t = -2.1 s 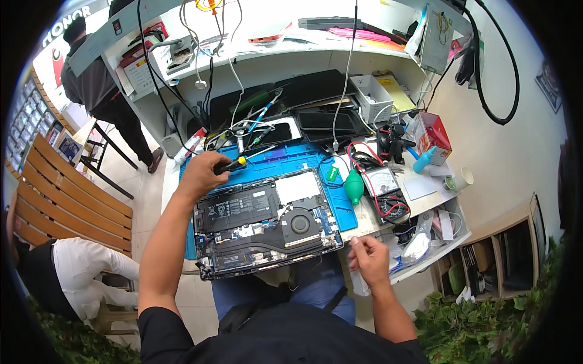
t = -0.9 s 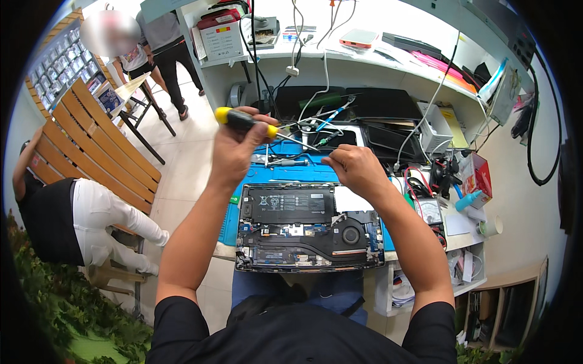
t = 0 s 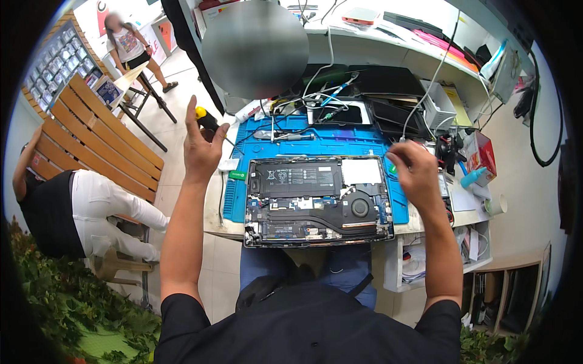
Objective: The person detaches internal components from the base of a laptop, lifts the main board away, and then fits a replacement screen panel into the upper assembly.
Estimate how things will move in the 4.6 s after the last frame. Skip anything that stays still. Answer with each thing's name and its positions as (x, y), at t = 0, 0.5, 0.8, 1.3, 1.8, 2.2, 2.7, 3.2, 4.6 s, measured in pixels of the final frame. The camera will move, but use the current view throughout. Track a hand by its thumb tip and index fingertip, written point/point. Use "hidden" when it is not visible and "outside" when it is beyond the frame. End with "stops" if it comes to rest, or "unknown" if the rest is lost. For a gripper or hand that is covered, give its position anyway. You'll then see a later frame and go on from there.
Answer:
yellow and black screwdriver: (210, 125) (213, 121) (192, 132) (157, 149) (203, 121) (306, 118) (321, 131) (333, 137) (328, 144)
left hand: (227, 128)/(195, 100) (230, 124)/(194, 94) (208, 133)/(166, 106) (161, 145)/(132, 130) (212, 121)/(180, 86) (310, 116)/(299, 106) (322, 139)/(318, 126) (336, 144)/(339, 135) (372, 246)/(365, 232)
right hand: (393, 155)/(395, 154) (402, 218)/(406, 215) (357, 337)/(364, 326) (324, 331)/(329, 320) (397, 249)/(399, 239) (390, 242)/(390, 233) (384, 250)/(390, 238) (384, 250)/(389, 236) (379, 245)/(385, 231)

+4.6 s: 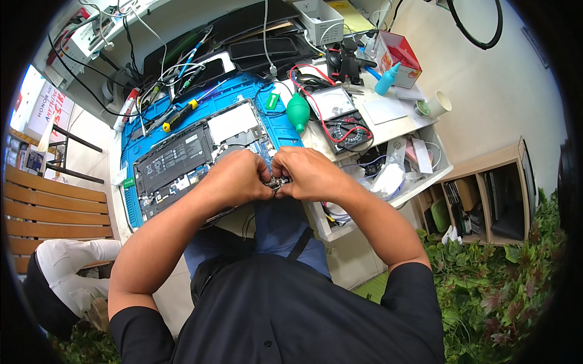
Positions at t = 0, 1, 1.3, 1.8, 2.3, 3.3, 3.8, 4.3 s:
left hand: (270, 196)/(259, 183) (220, 184)/(216, 164) (142, 254)/(137, 242) (167, 249)/(159, 237) (153, 234)/(151, 222) (174, 244)/(165, 230) (171, 244)/(161, 230) (171, 247)/(159, 231)
right hand: (284, 191)/(282, 174) (295, 198)/(295, 177) (285, 207)/(285, 192) (182, 244)/(173, 229) (197, 199)/(187, 176) (156, 144)/(160, 143) (138, 148)/(146, 146) (143, 148)/(154, 140)

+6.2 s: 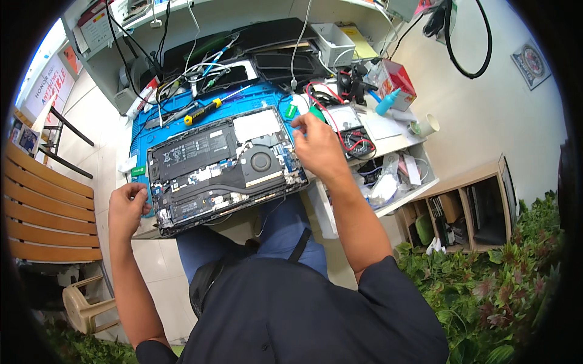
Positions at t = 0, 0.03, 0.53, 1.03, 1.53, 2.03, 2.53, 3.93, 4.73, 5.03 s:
laptop base with exposed main board: (226, 170) (226, 170) (226, 170) (226, 171) (225, 172) (227, 172) (224, 168) (218, 157) (212, 167) (209, 172)
left hand: (145, 192)/(146, 190) (144, 191)/(145, 190) (149, 186)/(150, 194) (150, 187)/(150, 193) (153, 193)/(151, 192) (150, 199)/(149, 192) (150, 200)/(150, 193) (135, 207)/(123, 184) (133, 221)/(115, 197) (139, 217)/(124, 196)
right hand: (294, 131)/(293, 127) (299, 132)/(298, 129) (292, 144)/(295, 146) (293, 141)/(295, 145) (292, 139)/(292, 140) (292, 142)/(294, 139) (295, 136)/(294, 135) (305, 138)/(304, 130) (313, 140)/(311, 129) (323, 141)/(320, 130)

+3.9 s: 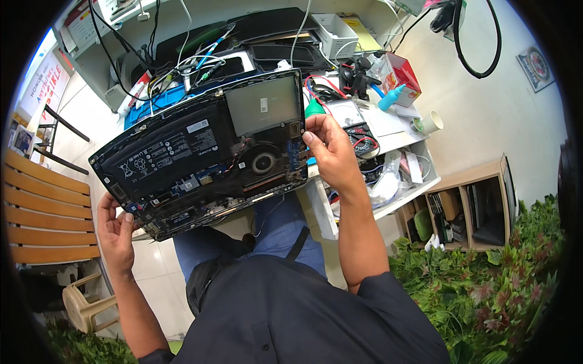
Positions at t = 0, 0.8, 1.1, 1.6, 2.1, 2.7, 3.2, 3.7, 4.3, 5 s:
laptop base with exposed main board: (211, 157) (201, 169) (194, 177) (213, 154) (287, 116) (397, 81) (337, 37) (322, 29) (303, 18) (321, 22)
left hand: (127, 211)/(115, 188) (126, 226)/(107, 203) (131, 223)/(115, 202) (125, 206)/(107, 183) (144, 138)/(151, 98) (313, 53)/(324, 45) (258, 29)/(257, 22) (251, 25)/(250, 20) (274, 38)/(249, 17) (255, 62)/(261, 38)
right hand: (304, 135)/(303, 127) (313, 138)/(310, 126) (323, 138)/(321, 127) (328, 134)/(326, 121) (381, 112)/(375, 102) (471, 112)/(462, 101) (392, 41)/(388, 44) (365, 23)/(366, 29) (390, 40)/(392, 42) (492, 166)/(497, 167)

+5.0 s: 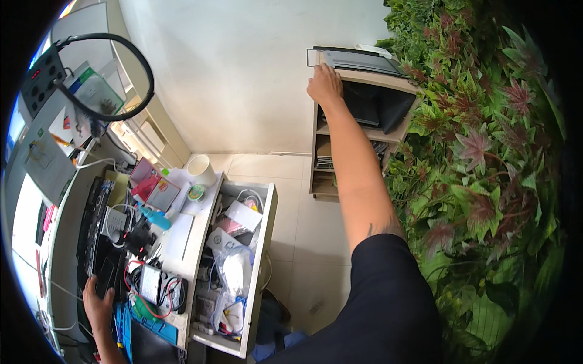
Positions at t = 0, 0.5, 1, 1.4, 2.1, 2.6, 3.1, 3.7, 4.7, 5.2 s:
thin black screen bezel: (355, 60) (353, 61) (357, 62) (343, 42) (224, 105) hidden outside outside outside outside
left hand: (108, 295)/(93, 279) (122, 318)/(106, 302) (122, 314)/(109, 299) (130, 324)/(112, 308) outside unknown
right hand: (311, 79)/(316, 70) (312, 70)/(314, 67) (305, 61)/(304, 59) (290, 21)/(292, 19) (214, 13)/outside unknown

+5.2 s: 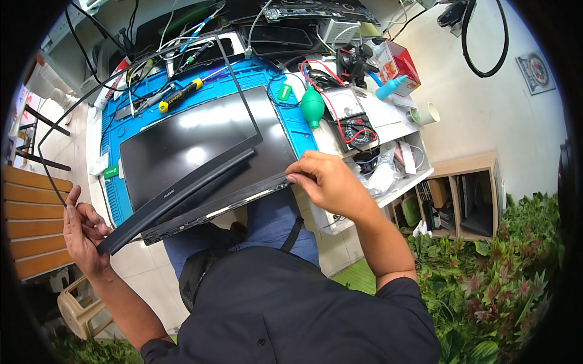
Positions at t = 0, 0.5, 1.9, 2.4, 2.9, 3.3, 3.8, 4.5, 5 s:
thin black screen bezel: (148, 135) (170, 101) (174, 94) stops
left hand: (69, 207)/(77, 185) (81, 149)/(99, 136) (237, 198)/(245, 177) (267, 194)/(268, 184) (271, 193)/(273, 187) (273, 187)/(277, 181) (260, 190)/(274, 186) (262, 198)/(275, 191) (267, 191)/(276, 187)
right hand: (292, 180)/(291, 172) (300, 173)/(294, 168) (302, 176)/(296, 173) (295, 178)/(288, 173) (299, 182)/(293, 176) (303, 180)/(295, 176) (305, 181)/(296, 179) (298, 176)/(290, 176) (301, 178)/(293, 180)

